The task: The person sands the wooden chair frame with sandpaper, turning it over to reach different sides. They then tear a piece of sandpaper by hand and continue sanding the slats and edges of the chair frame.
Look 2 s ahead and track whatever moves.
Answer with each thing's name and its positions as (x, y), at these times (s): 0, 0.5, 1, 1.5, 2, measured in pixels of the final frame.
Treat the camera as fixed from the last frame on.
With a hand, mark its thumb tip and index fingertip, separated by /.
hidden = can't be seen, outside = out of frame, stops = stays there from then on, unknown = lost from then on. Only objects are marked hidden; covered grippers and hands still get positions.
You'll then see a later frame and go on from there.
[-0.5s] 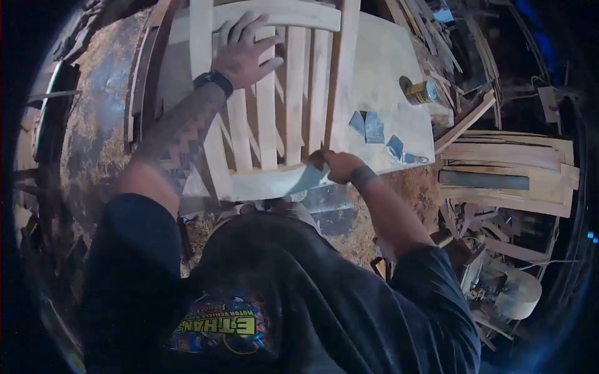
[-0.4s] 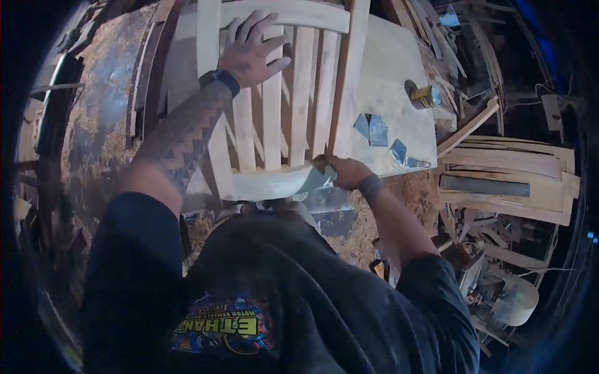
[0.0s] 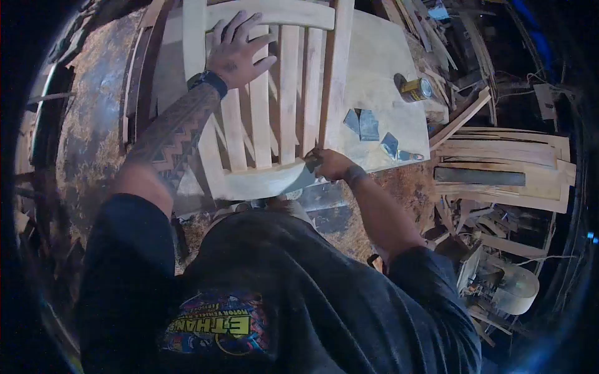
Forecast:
small folded piece of sandpaper: (312, 160) (313, 157) (311, 154) (310, 156) (324, 182)
right hand: (318, 177)/(310, 158) (320, 173)/(307, 156) (327, 171)/(320, 159) (321, 166)/(314, 154) (326, 188)/(325, 183)

